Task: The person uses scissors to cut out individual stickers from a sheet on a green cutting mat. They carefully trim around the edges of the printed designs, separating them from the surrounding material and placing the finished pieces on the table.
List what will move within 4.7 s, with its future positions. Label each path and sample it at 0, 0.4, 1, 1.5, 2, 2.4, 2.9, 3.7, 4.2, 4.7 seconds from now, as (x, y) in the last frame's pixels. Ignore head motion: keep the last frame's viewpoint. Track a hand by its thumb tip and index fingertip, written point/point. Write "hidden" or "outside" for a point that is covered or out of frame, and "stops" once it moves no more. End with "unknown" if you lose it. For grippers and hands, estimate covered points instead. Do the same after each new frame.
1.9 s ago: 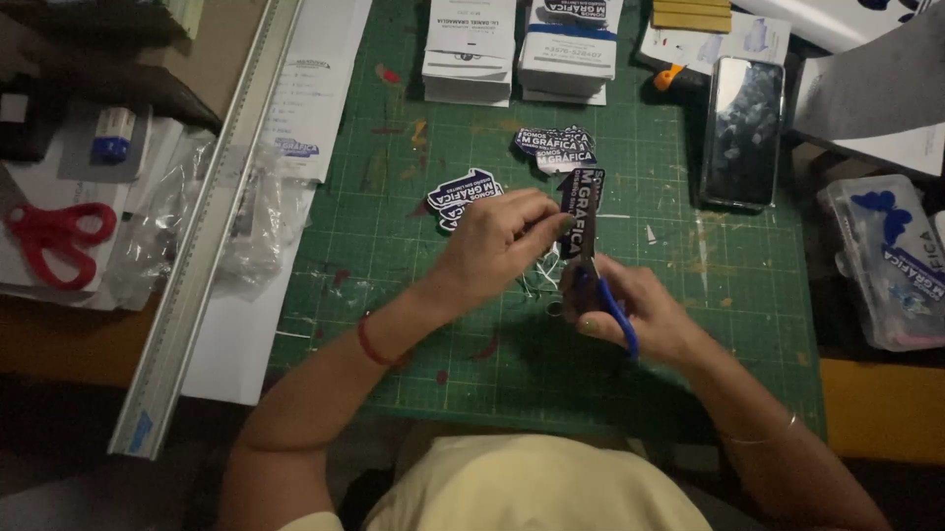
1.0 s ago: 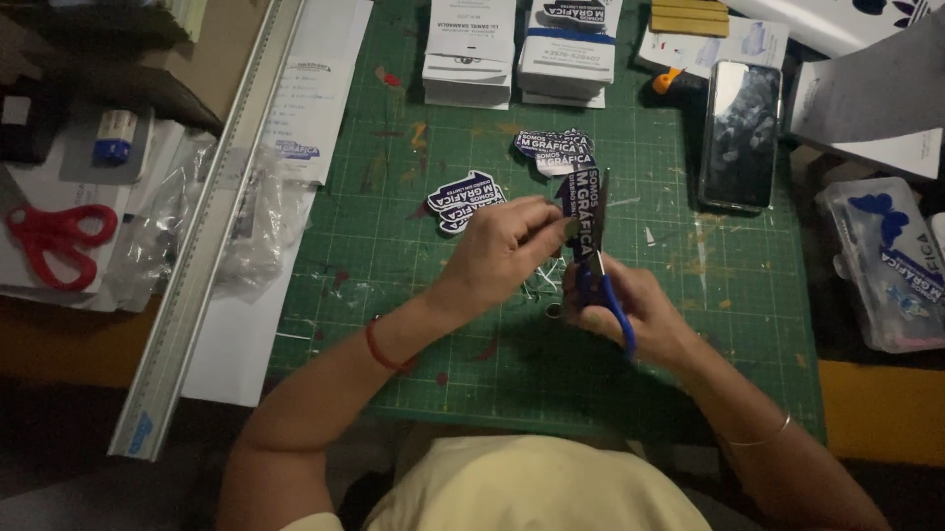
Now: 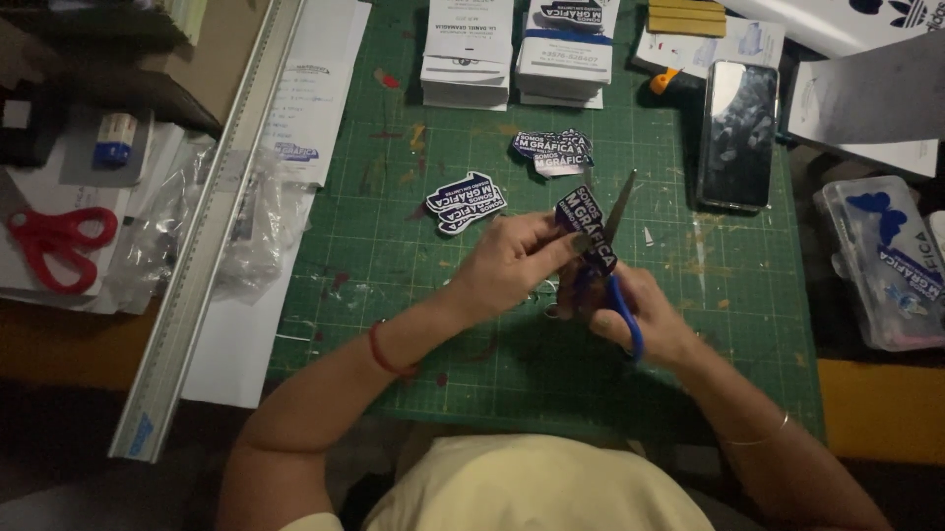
blue-handled scissors: (605, 273) (603, 268) (601, 270) (605, 271) (604, 268) (596, 271) (593, 275) (595, 269) (597, 268) (646, 244)
navy M Gráfica sticker: (588, 229) (581, 229) (577, 240) (589, 242) (586, 242) (572, 251) (568, 258) (574, 263) (577, 266) (535, 197)
left hand: (581, 242)/(576, 270) (574, 249)/(565, 273) (567, 248)/(559, 272) (590, 255)/(582, 290) (587, 250)/(579, 275) (566, 259)/(552, 282) (558, 267)/(547, 288) (573, 274)/(557, 293) (571, 275)/(562, 295) (523, 221)/(529, 200)
right hand: (587, 325)/(564, 297) (576, 333)/(571, 301) (580, 330)/(572, 302) (583, 328)/(574, 310) (587, 327)/(568, 289) (577, 334)/(568, 305) (578, 340)/(567, 310) (575, 327)/(556, 296) (576, 324)/(560, 296) (632, 278)/(598, 266)

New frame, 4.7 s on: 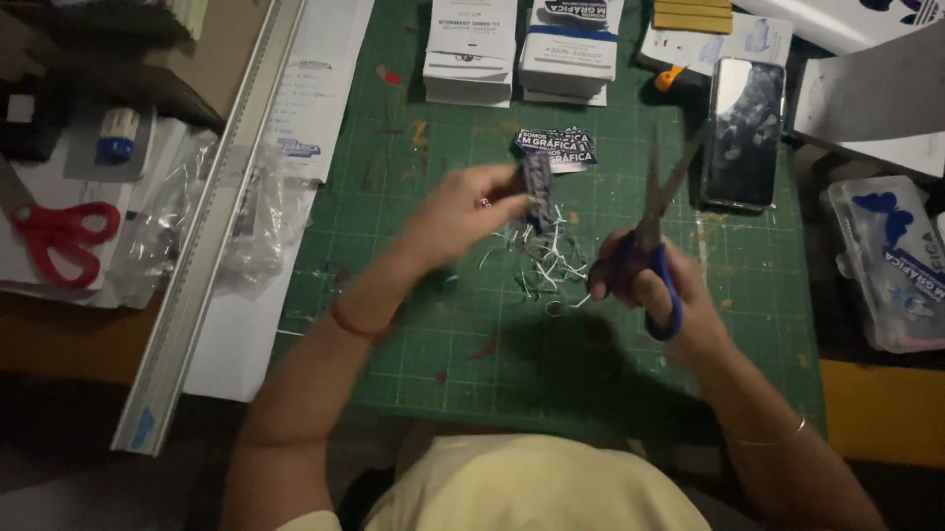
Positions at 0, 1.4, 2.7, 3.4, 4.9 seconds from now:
blue-handled scissors: (648, 240) (663, 230) (665, 231) (660, 230) (589, 255)
navy M Gráfica sticker: (537, 192) (552, 146) stops
navy M Gráfica sticker: hidden (470, 190) (470, 193) (473, 195) (550, 212)
left hand: (525, 217)/(532, 195) (487, 206)/(465, 171) (469, 207)/(459, 178) (462, 207)/(459, 180) (550, 217)/(556, 216)
right hand: (634, 274)/(600, 263) (645, 263)/(615, 243) (644, 263)/(616, 244) (637, 265)/(610, 246) (567, 304)/(566, 284)

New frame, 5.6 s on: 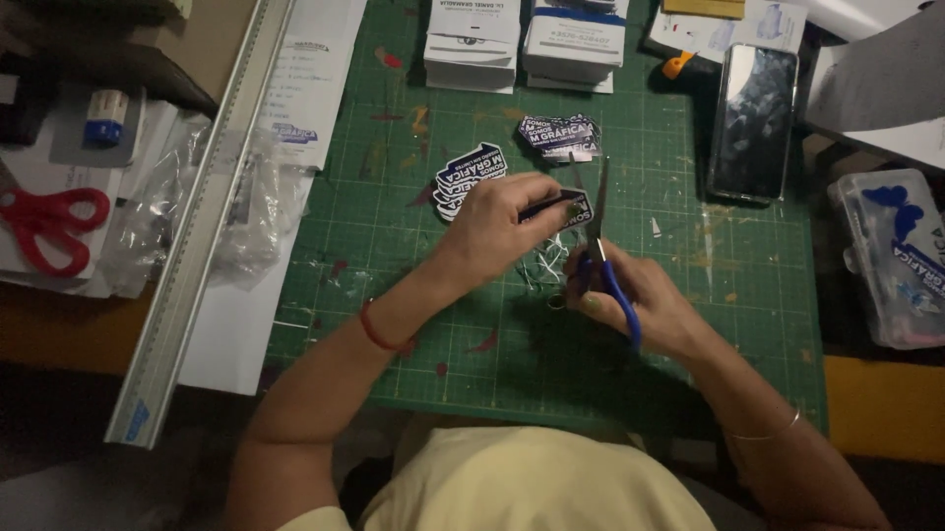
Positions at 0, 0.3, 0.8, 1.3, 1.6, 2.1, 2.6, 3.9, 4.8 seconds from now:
blue-handled scissors: (595, 251) (593, 252) (592, 255) (593, 254) (608, 246) (678, 213) (600, 247) stops
navy M Gráfica sticker: (558, 208) (556, 209) (558, 222) (559, 229) (566, 237) (611, 224) (560, 188) (567, 196) (570, 203)
left hand: (569, 212)/(565, 212) (563, 216)/(563, 218) (563, 233)/(564, 232) (566, 242)/(572, 239) (574, 260)/(568, 256) (608, 277)/(607, 235) (572, 216)/(537, 251) (579, 220)/(535, 252) (578, 236)/(536, 265)
right hand: (574, 306)/(566, 281) (577, 305)/(571, 286) (577, 309)/(571, 287) (574, 310)/(572, 288) (582, 294)/(580, 270) (637, 232)/(635, 244) (567, 305)/(564, 271) (567, 301)/(571, 284) (573, 305)/(569, 281)

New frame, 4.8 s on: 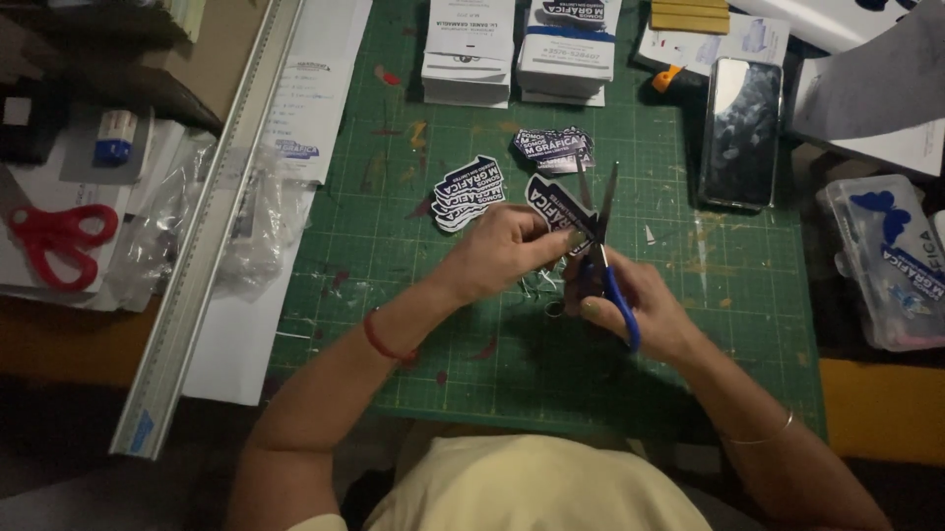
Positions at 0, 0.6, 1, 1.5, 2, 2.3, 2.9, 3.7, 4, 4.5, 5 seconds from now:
blue-handled scissors: (600, 255) (612, 247) (643, 233) (598, 253) (583, 263) (585, 262) (590, 260) (581, 269) stops
navy M Gráfica sticker: (564, 211) (566, 217) (590, 237) (578, 182) (589, 197) (591, 196) (591, 192) (594, 212) stops
left hand: (572, 242)/(533, 272) (580, 245)/(558, 274) (590, 271)/(584, 274) (546, 210)/(551, 204) (552, 216)/(551, 215) (555, 215)/(552, 215) stops
right hand: (569, 310)/(565, 288) (584, 288)/(585, 270) (606, 265)/(609, 253) (566, 302)/(570, 274) (557, 318)/(557, 288) (558, 317)/(560, 291) (569, 312)/(557, 287) (564, 322)/(561, 302) (568, 323)/(560, 294) stops

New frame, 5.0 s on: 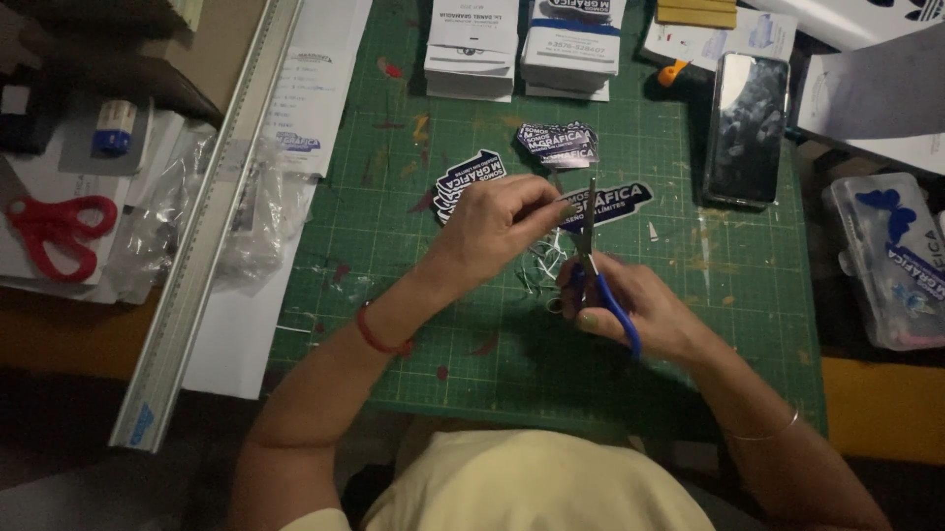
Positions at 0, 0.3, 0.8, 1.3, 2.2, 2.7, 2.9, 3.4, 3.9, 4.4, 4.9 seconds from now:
blue-handled scissors: (586, 265) (585, 263) (612, 256) (616, 261) (619, 255) (625, 253) (626, 248) (634, 241) (612, 243) (603, 250) (603, 253)
navy M Gráfica sticker: (602, 204) (600, 204) (602, 193) (598, 199) (602, 212) (605, 223) (606, 227) (608, 228) (591, 220) (579, 228) (579, 230)
left hand: (566, 208)/(562, 214) (568, 204)/(562, 213) (583, 233)/(574, 241) (592, 235)/(577, 266) (607, 255)/(601, 275) (600, 265)/(596, 283) (596, 265)/(588, 285) (584, 259)/(597, 255) (570, 229)/(585, 208) (575, 225)/(583, 225) (579, 221)/(588, 229)
right hand: (572, 317)/(561, 291) (567, 317)/(563, 298) (571, 308)/(570, 296) (587, 316)/(585, 300) (582, 303)/(582, 295) (590, 303)/(591, 293) (596, 296)/(584, 277) (595, 286)/(585, 269) (579, 295)/(582, 271) (567, 301)/(569, 277) (566, 302)/(569, 281)

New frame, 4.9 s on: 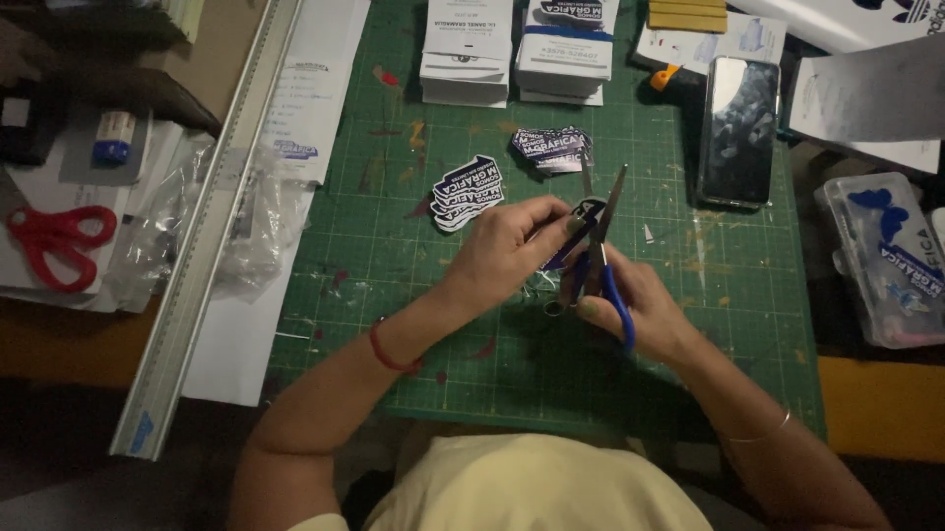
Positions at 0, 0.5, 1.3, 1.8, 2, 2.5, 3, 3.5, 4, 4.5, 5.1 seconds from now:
blue-handled scissors: (596, 257) (597, 257) (590, 260) (579, 271) (578, 271) (605, 264) (606, 267) (609, 259) (609, 246) (590, 260) (595, 257)
navy M Gráfica sticker: (571, 235) (571, 235) (556, 237) (546, 243) (547, 247) (580, 257) (582, 261) (587, 261) (559, 233) (548, 220) (553, 223)
left hand: (572, 226)/(581, 233) (571, 224)/(581, 232) (555, 236)/(565, 239) (541, 243)/(548, 253) (547, 246)/(553, 255) (586, 241)/(582, 268) (586, 242)/(578, 273) (587, 246)/(587, 262) (556, 232)/(570, 194) (549, 210)/(565, 196) (553, 216)/(572, 200)
right hand: (560, 305)/(564, 285) (564, 307)/(565, 285) (570, 320)/(567, 296) (569, 326)/(569, 305) (566, 333)/(566, 306) (579, 322)/(574, 300) (575, 311)/(566, 292) (581, 306)/(567, 286) (582, 291)/(573, 270) (565, 315)/(562, 278) (570, 311)/(560, 275)

